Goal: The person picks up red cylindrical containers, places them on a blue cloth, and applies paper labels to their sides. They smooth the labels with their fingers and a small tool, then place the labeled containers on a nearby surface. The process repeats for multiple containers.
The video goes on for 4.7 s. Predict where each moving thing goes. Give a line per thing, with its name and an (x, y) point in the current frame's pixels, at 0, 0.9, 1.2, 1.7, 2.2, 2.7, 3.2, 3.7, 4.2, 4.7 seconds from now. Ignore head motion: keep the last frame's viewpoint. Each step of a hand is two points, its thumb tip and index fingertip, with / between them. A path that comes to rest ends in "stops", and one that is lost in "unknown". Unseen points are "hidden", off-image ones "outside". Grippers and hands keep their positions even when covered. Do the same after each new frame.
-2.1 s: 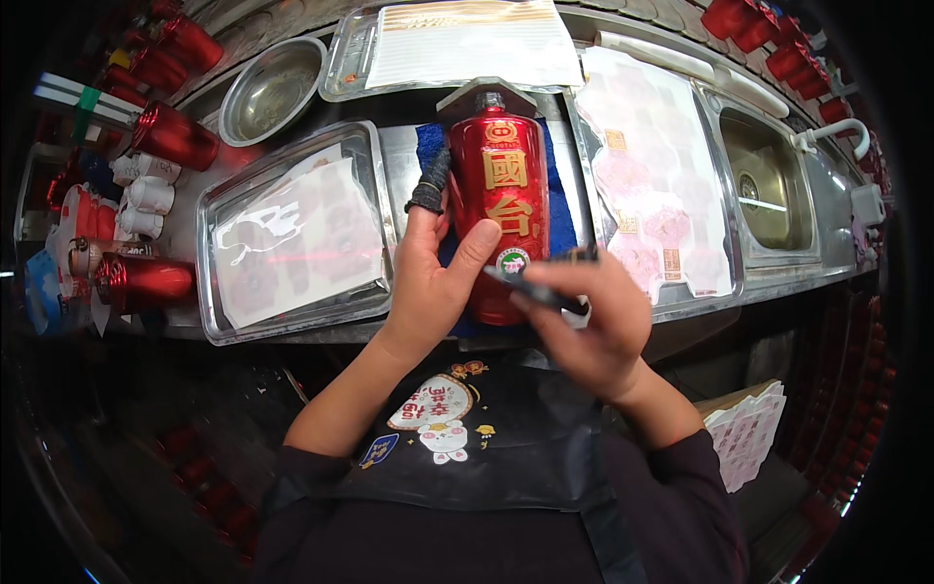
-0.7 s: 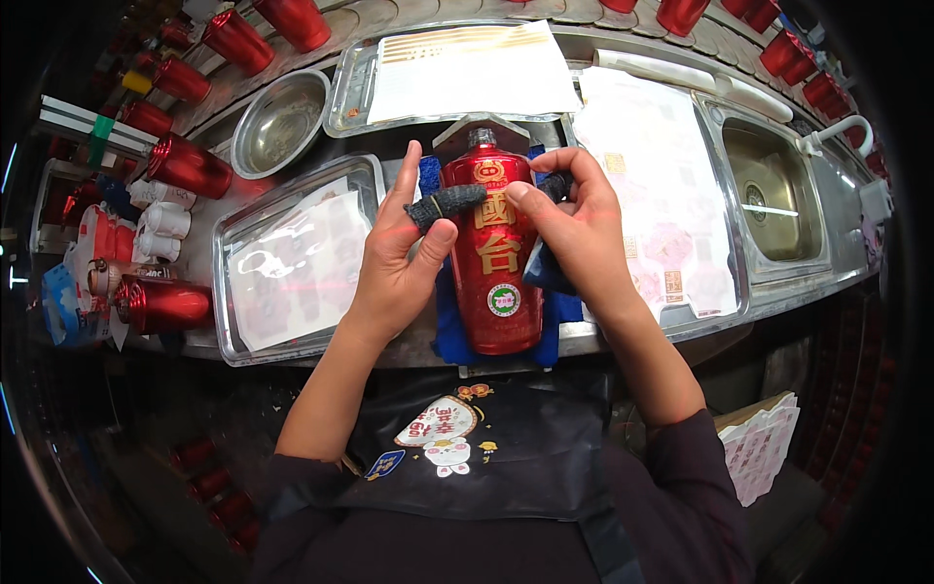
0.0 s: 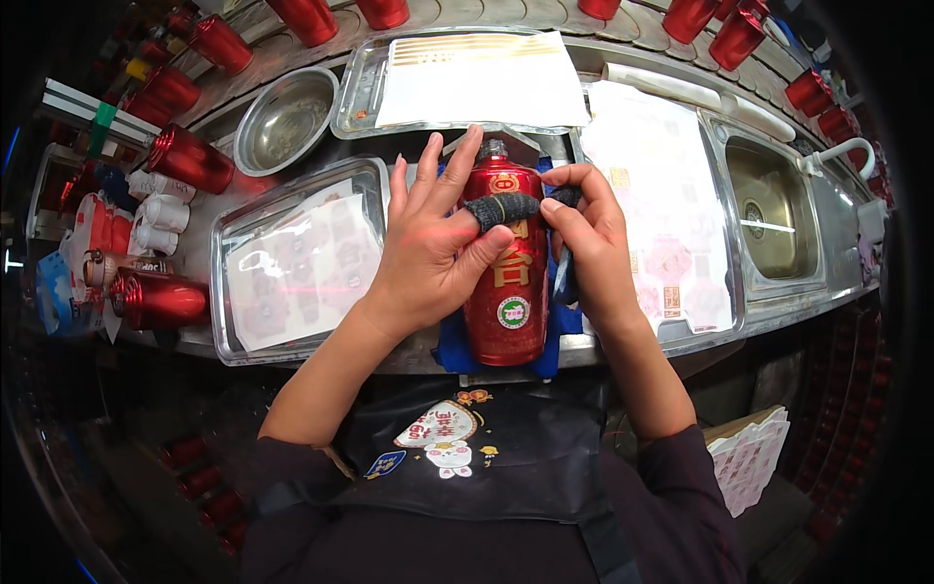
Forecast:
red bottle with gold characters: (505, 255) (501, 257) (505, 256) (498, 248) (500, 252) (503, 250) (491, 250) (478, 243) (490, 248) (498, 250)
small blue squeegee card: (565, 274) (575, 271) (602, 254) (511, 229) (512, 303) (580, 308) (561, 302) (551, 280) (582, 253) (528, 339)
left hand: (511, 241)/(491, 230) (491, 219)/(471, 212) (513, 251)/(487, 241) (454, 265)/(456, 239) (478, 289)/(471, 230) (482, 301)/(462, 235) (489, 313)/(452, 238) (484, 353)/(448, 250) (488, 344)/(462, 261) (511, 327)/(476, 261)
right hand: (545, 201)/(544, 178) (556, 197)/(545, 180) (602, 194)/(583, 189) (516, 223)/(498, 216) (536, 324)/(521, 319) (576, 300)/(590, 285) (563, 288)/(578, 276) (561, 264)/(578, 250) (580, 233)/(591, 218) (516, 339)/(519, 322)

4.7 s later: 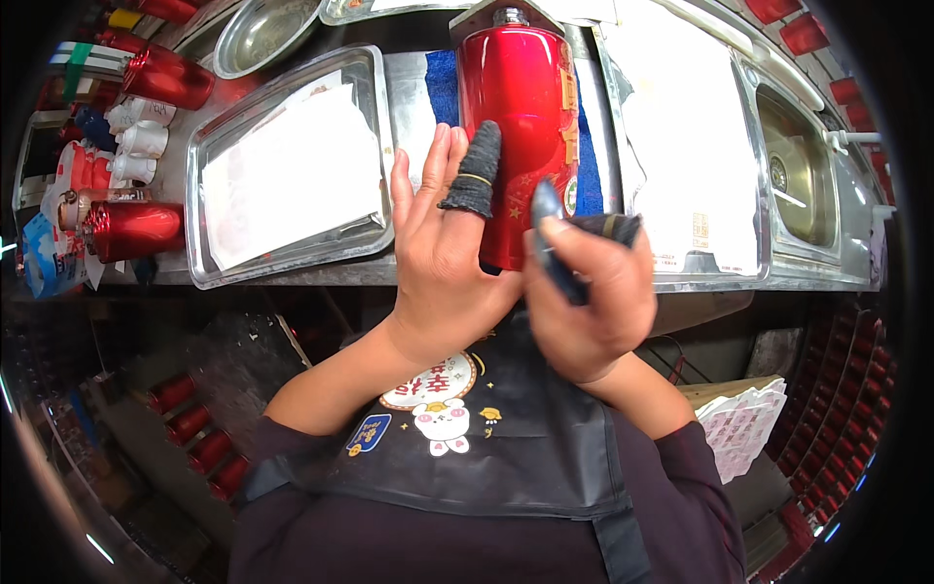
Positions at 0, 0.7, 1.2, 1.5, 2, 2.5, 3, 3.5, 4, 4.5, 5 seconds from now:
small blue squeegee card: (556, 245) (517, 266) (538, 235) (566, 84) (659, 263) (566, 300) (564, 297) (635, 235) (612, 173) (595, 154) (623, 150)
left hand: (528, 239)/(490, 147) (535, 244)/(461, 134) (528, 250)/(470, 135) (536, 282)/(486, 148) (554, 210)/(538, 133) (522, 238)/(508, 183) (523, 194)/(489, 110) (547, 152)/(481, 87) (556, 126)/(477, 96) (538, 133)/(473, 104) (547, 178)/(536, 123)
right hand: (538, 248)/(548, 218) (527, 303)/(509, 275) (549, 222)/(550, 209) (571, 111)/(581, 95) (643, 192)/(634, 197) (567, 216)/(569, 168) (562, 214)/(568, 160) (633, 148)/(614, 139) (625, 144)/(616, 124) (591, 145)/(610, 112) (623, 131)/(637, 106)

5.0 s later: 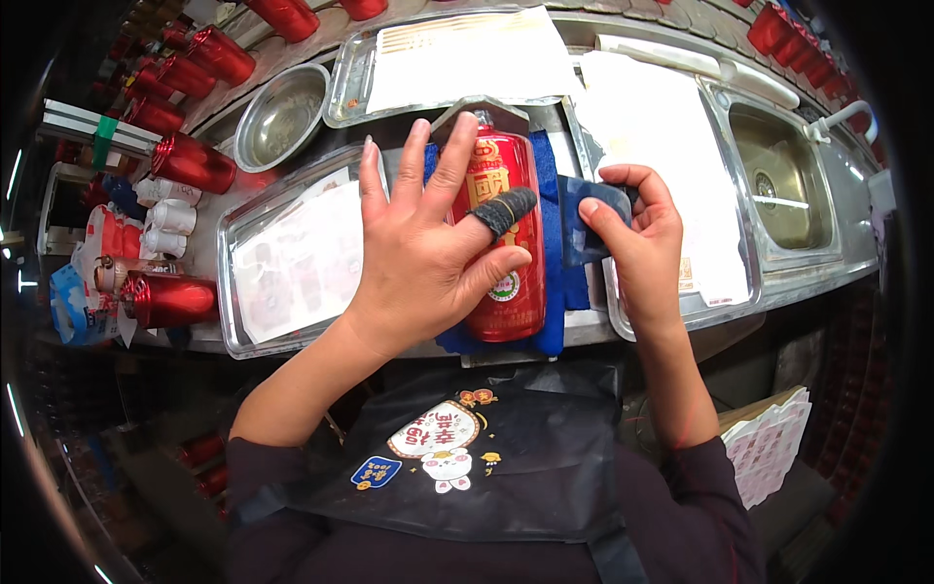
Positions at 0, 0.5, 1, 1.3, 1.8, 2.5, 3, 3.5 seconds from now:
small blue squeegee card: (590, 219) (563, 240) (574, 240) (590, 236) (597, 211) (513, 242) (548, 340) (604, 267)
left hand: (520, 259)/(509, 211) (494, 222)/(482, 192) (498, 231)/(489, 204) (460, 230)/(457, 215) (487, 161)/(466, 181) (444, 293)/(434, 236) (478, 297)/(446, 227) (496, 327)/(488, 264)
right hand: (587, 203)/(600, 175) (553, 225)/(569, 189) (565, 225)/(585, 184) (583, 225)/(604, 183) (587, 202)/(612, 163) (521, 307)/(503, 301) (549, 338)/(560, 316) (609, 248)/(610, 226)

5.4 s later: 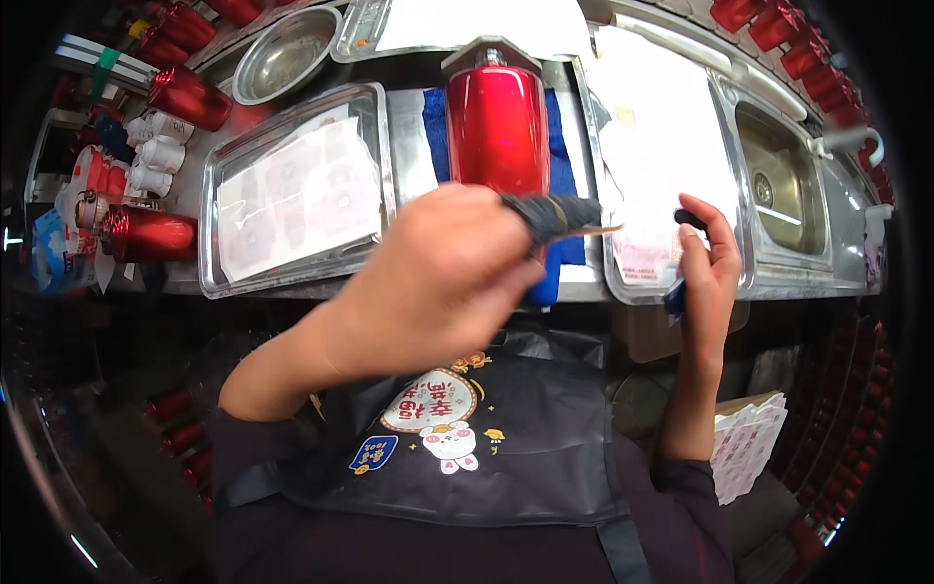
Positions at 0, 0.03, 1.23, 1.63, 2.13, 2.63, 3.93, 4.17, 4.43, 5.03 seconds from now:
small blue squeegee card: (676, 296) (662, 306) (588, 323) (587, 322) (567, 325) (583, 323) (597, 346) (598, 339) (590, 326) (590, 327)
thin gold decal strip: (595, 231) (593, 232) (516, 263) (521, 263) (514, 266) (520, 262) (520, 269) (529, 268) (547, 259) (531, 264)
left hand: (511, 262)/(506, 242) (521, 277)/(519, 257) (473, 258)/(434, 190) (489, 260)/(449, 190) (477, 295)/(475, 271) (466, 294)/(466, 283) (481, 270)/(484, 252) (483, 272)/(484, 266) (509, 276)/(500, 274) (488, 273)/(484, 276)
right hand: (685, 229)/(682, 196) (665, 242)/(658, 204) (557, 256)/(557, 268) (556, 253)/(557, 266) (528, 261)/(548, 269) (549, 262)/(560, 271) (559, 279)/(566, 283) (562, 273)/(569, 279) (554, 261)/(558, 268) (555, 261)/(559, 268)

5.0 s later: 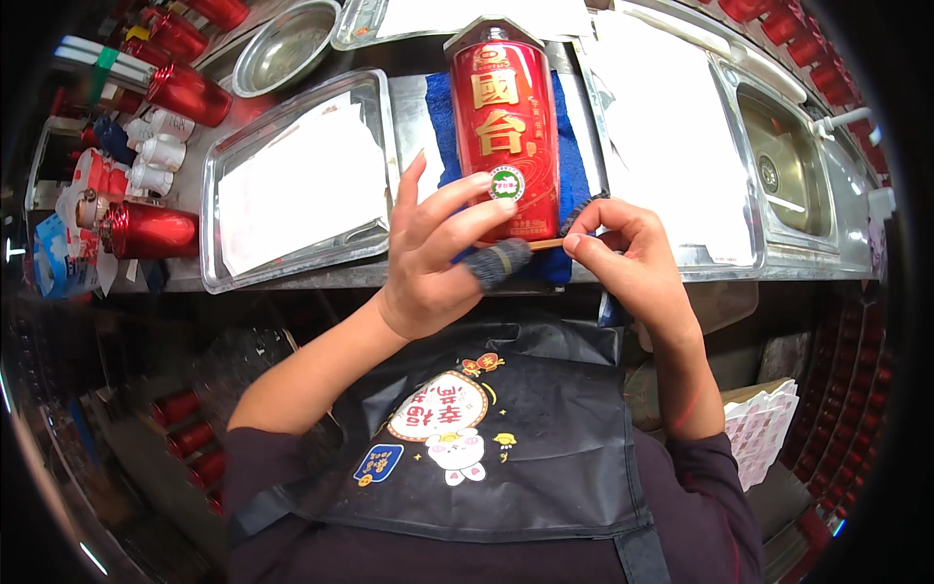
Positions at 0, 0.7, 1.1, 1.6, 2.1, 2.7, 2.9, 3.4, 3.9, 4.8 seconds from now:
small blue squeegee card: (607, 308) (609, 312) (612, 325) (602, 309) (607, 305) (608, 320) (604, 308) (595, 316) (587, 321) (530, 326)
left hand: (500, 255)/(497, 257) (500, 250)/(502, 245) (491, 255)/(491, 248) (512, 250)/(515, 252) (513, 254)/(504, 260) (491, 251)/(492, 243) (506, 258)/(501, 256) (498, 252)/(505, 251) (506, 247)/(507, 234) (472, 253)/(470, 225)
right hand: (569, 240)/(573, 247) (566, 247)/(573, 254) (574, 255)/(583, 259) (564, 245)/(569, 249) (568, 238)/(570, 244) (569, 248)/(572, 252) (566, 241)/(571, 246) (555, 244)/(562, 249) (561, 250)/(565, 246) (508, 247)/(560, 222)

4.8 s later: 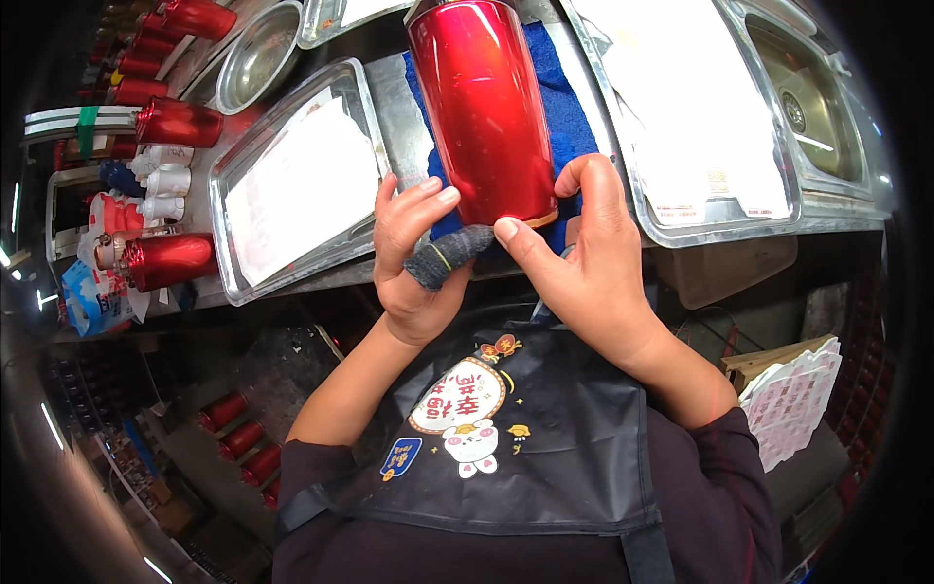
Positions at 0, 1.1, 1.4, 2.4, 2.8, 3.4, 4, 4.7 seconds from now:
small blue squeegee card: (541, 310) (574, 309) (567, 309) (567, 311) (567, 311) (601, 309) hidden hidden
left hand: (475, 235)/(462, 209) (473, 239)/(488, 214) (475, 239)/(492, 217) (475, 240)/(489, 208) (484, 251)/(492, 236) (529, 226)/(534, 207) (528, 206)/(519, 157) (506, 222)/(451, 129)
right hand: (508, 226)/(564, 190) (543, 224)/(557, 193) (539, 221)/(556, 194) (532, 229)/(556, 195) (536, 224)/(555, 191) (598, 227)/(591, 208) (587, 248)/(574, 231) (521, 267)/(502, 261)

